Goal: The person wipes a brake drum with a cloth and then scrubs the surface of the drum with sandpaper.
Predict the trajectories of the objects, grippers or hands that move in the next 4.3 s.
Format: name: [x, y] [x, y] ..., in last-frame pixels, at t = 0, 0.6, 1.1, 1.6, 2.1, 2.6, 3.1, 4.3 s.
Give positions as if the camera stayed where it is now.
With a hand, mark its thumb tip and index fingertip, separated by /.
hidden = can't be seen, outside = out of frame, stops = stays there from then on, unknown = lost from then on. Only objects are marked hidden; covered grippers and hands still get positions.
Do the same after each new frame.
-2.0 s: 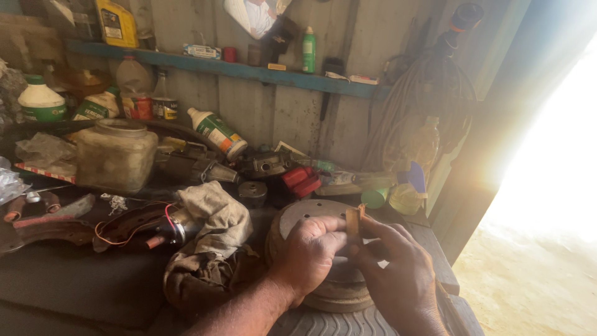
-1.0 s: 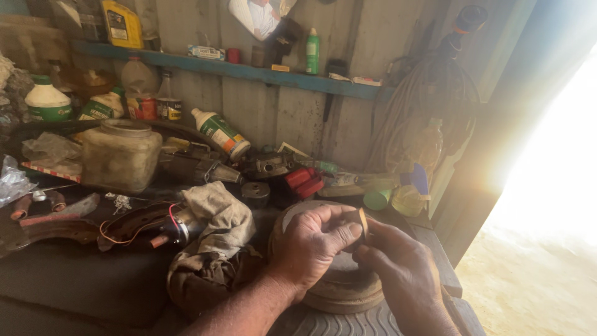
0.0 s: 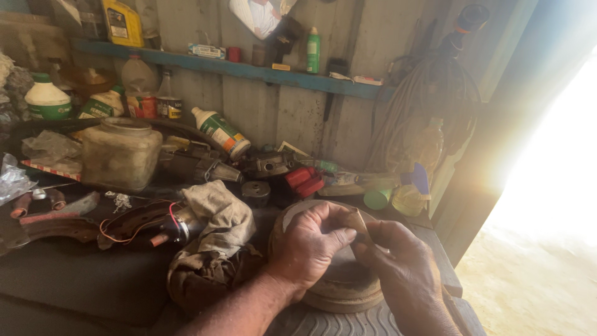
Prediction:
small piece of brown sandpaper: [357, 225] [357, 227] [356, 222] [363, 233] [411, 207] hidden hidden hidden
left hand: [355, 231]/[356, 219] [354, 228]/[352, 225] [354, 220]/[354, 224] [345, 213]/[351, 236] [334, 212]/[327, 218] [311, 219]/[306, 210] [313, 223]/[310, 213] [314, 223]/[312, 213]
right hand: [361, 241]/[365, 230] [365, 242]/[364, 233] [371, 234]/[369, 231] [382, 232]/[364, 234] [423, 228]/[407, 215] [382, 269]/[372, 261] [379, 269]/[370, 257] [365, 292]/[355, 269]

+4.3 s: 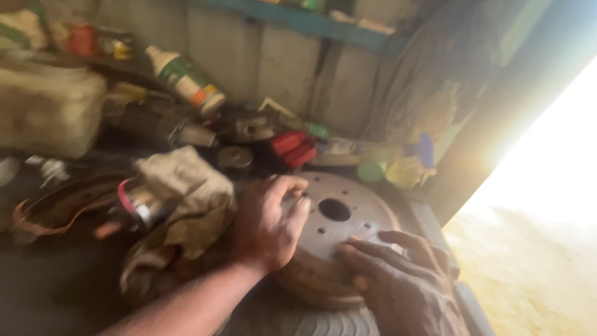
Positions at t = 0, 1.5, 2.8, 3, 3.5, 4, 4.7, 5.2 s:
right hand: [364, 281]/[353, 255] [365, 274]/[356, 246] [369, 272]/[363, 251] [373, 259]/[366, 236] [351, 267]/[345, 233] [334, 274]/[349, 216] [329, 303]/[339, 244] [374, 274]/[368, 243]

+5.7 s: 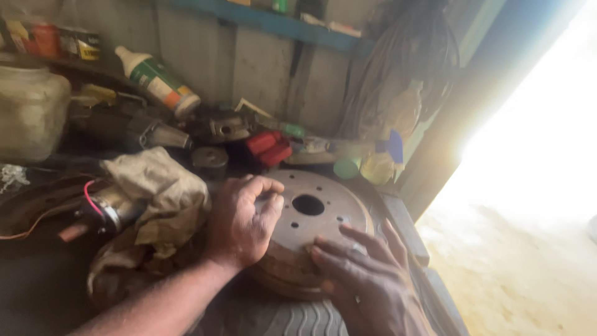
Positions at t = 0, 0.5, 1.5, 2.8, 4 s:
small piece of brown sandpaper: [312, 250] hidden hidden [341, 262] [356, 259]
left hand: [278, 199]/[276, 191] [276, 195]/[261, 170] [276, 196]/[267, 180] stops
right hand: [338, 263]/[329, 240] [419, 224]/[399, 219] [336, 279]/[334, 257] [354, 278]/[350, 259] [370, 273]/[362, 253]

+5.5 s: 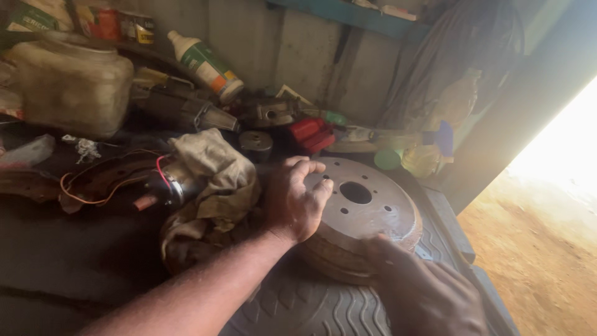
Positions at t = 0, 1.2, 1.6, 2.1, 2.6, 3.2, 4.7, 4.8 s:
small piece of brown sandpaper: [373, 240] [341, 230] [350, 235] [408, 223] [373, 236] [363, 233] hidden [342, 212]
right hand: [366, 272]/[368, 241] [363, 261]/[361, 233] [380, 269]/[372, 239] [418, 257]/[405, 231] [394, 259]/[386, 235] [395, 248]/[384, 227] [337, 256]/[353, 204] [332, 266]/[350, 208]

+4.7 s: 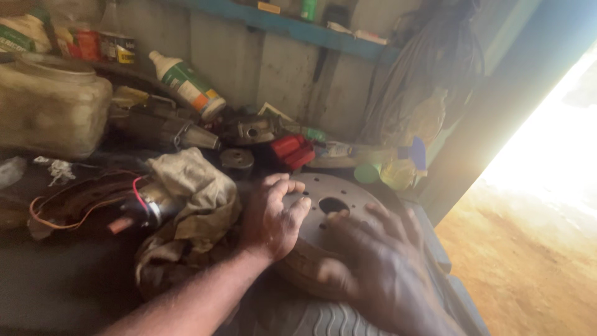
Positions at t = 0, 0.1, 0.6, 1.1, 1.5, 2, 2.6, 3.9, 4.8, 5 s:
small piece of brown sandpaper: hidden [321, 230] [324, 227] [327, 223] [332, 224] [339, 226] hidden hidden hidden [354, 251]
right hand: [317, 275]/[332, 222] [312, 285]/[329, 226] [307, 292]/[333, 224] [304, 302]/[335, 225] [308, 291]/[338, 222] [322, 285]/[347, 214] [347, 260]/[360, 218] [364, 281]/[373, 234] [360, 292]/[360, 249] [376, 278]/[368, 248]

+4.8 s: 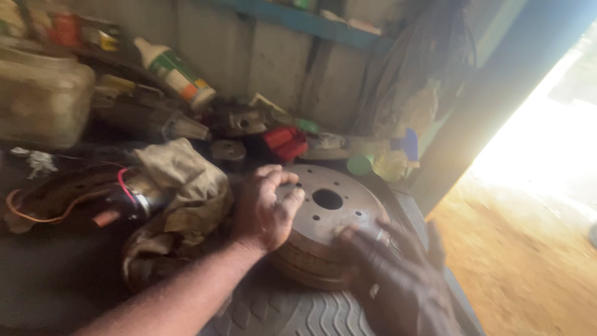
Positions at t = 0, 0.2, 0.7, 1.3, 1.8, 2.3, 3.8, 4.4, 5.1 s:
small piece of brown sandpaper: hidden [343, 239] [363, 230] hidden hidden hidden hidden [392, 214] [399, 214]
dirty beige cloth rag: [182, 207] [182, 207] [182, 207] [182, 207] [182, 207] [182, 207] [197, 191] [194, 183] [197, 198]
left hand: [300, 193]/[292, 182] [299, 192]/[291, 180] [298, 192]/[289, 179] [297, 192]/[290, 180] [297, 192]/[290, 180] [209, 111]/[206, 102] [327, 199]/[327, 195] [376, 208]/[378, 206] [319, 255]/[349, 234]
right hand: [347, 280]/[348, 237] [364, 266]/[356, 236] [369, 262]/[361, 237] [389, 252]/[375, 231] [435, 230]/[414, 228] [409, 217]/[392, 214] [413, 224]/[401, 223] [417, 220]/[404, 223] [424, 220]/[405, 222]

